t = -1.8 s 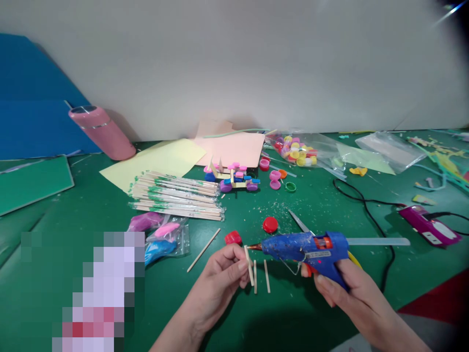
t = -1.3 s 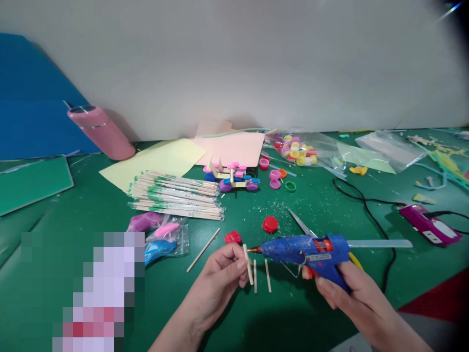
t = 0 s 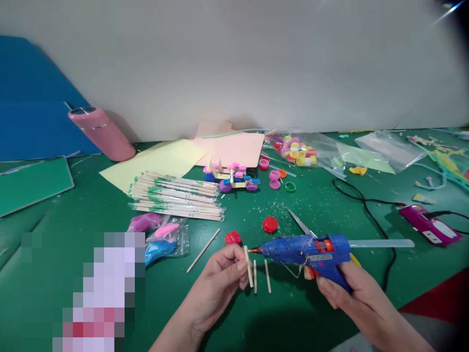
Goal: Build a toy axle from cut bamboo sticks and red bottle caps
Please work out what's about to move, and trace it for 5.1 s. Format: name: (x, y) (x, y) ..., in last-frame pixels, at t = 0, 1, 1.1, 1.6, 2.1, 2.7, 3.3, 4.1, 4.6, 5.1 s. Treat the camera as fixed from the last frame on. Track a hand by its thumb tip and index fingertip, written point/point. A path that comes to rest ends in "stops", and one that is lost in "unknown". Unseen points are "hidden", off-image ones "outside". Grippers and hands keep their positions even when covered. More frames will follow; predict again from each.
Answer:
blue hot glue gun: (313, 252) (316, 259) (316, 259) (317, 261) (317, 263) (318, 267) (320, 270) (323, 278) (325, 270) (331, 205)
short cut bamboo stick: (249, 266) (249, 265) (248, 266) (248, 264) (248, 264) (247, 263) (246, 262) (247, 262) (246, 262) (243, 258)
right hand: (318, 276)/(311, 280) (321, 284)/(313, 286) (321, 285)/(313, 284) (322, 287)/(311, 280) (323, 290)/(317, 292) (324, 294)/(322, 298) (326, 296)/(317, 289) (329, 305)/(322, 304) (332, 297)/(320, 294) (336, 221)/(332, 219)

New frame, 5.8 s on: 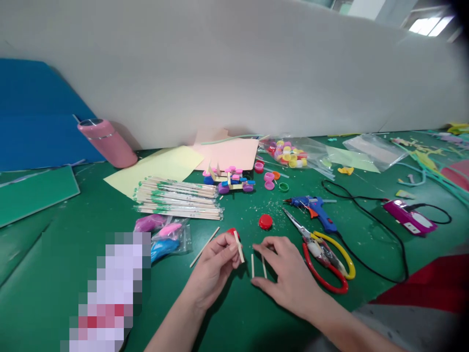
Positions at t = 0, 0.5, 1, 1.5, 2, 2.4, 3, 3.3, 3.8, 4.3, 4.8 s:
short cut bamboo stick: (240, 247) (240, 247) (246, 255) stops
short cut bamboo stick: (253, 267) (253, 267) (255, 253) (250, 256) stops
left hand: (239, 243)/(235, 255) (241, 245)/(236, 255) (247, 249)/(244, 260) stops
right hand: (257, 278)/(254, 249) (250, 287)/(249, 256) (256, 275)/(252, 237) (253, 280)/(247, 241) (252, 280)/(246, 241) (251, 281)/(245, 241) (253, 282)/(249, 234) (252, 281)/(248, 242) stops

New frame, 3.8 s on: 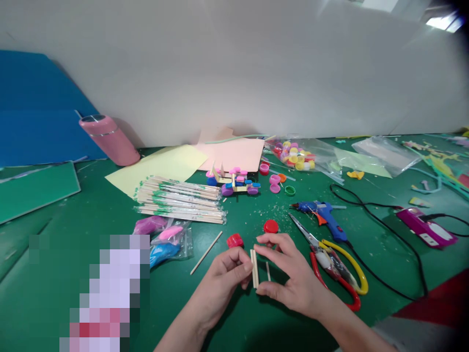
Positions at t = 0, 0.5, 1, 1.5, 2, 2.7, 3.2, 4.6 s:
right hand: (260, 293)/(253, 251) (260, 293)/(252, 250) (260, 293)/(252, 250) (260, 293)/(253, 247) (258, 298)/(254, 248) (257, 296)/(253, 251) (257, 297)/(253, 252) (265, 263)/(268, 279)

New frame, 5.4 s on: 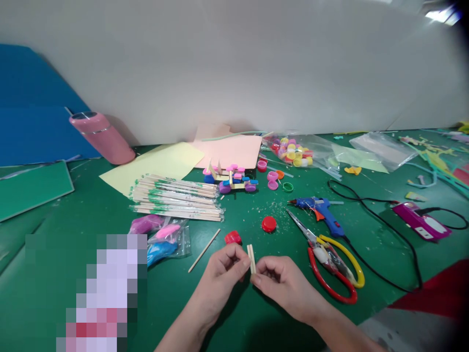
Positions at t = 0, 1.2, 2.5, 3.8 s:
left hand: (252, 258)/(246, 271) (254, 258)/(248, 272) (262, 265)/(255, 280) (253, 259)/(257, 271)
right hand: (252, 277)/(261, 290) (261, 248)/(257, 256) (255, 239)/(259, 254) (251, 246)/(254, 258)

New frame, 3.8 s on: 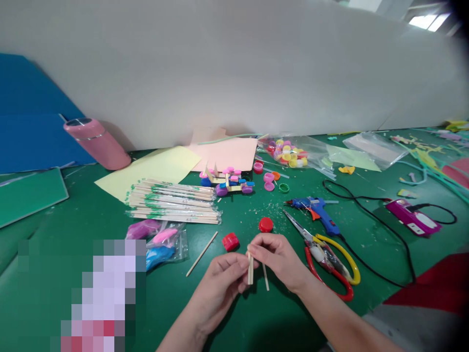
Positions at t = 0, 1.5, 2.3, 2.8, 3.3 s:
right hand: (247, 247)/(251, 260) (247, 286)/(244, 242) (247, 288)/(243, 243) (247, 287)/(243, 242) (248, 295)/(245, 239)

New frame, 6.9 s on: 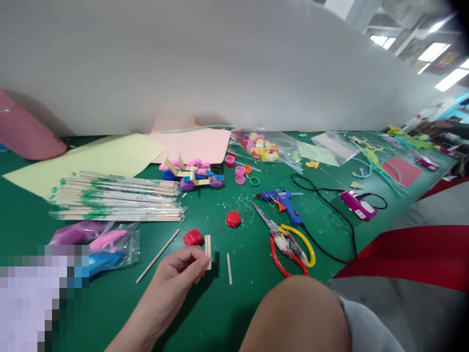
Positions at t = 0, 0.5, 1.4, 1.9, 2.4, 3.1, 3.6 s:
short cut bamboo stick: (207, 252) (200, 247) (202, 249) (209, 256) (216, 255) (212, 255) (212, 254)
left hand: (210, 255)/(207, 270) (203, 253)/(201, 263) (205, 251)/(202, 266) (212, 258)/(207, 274) (216, 262)/(222, 276) (218, 265)/(220, 278) (218, 264)/(219, 279)

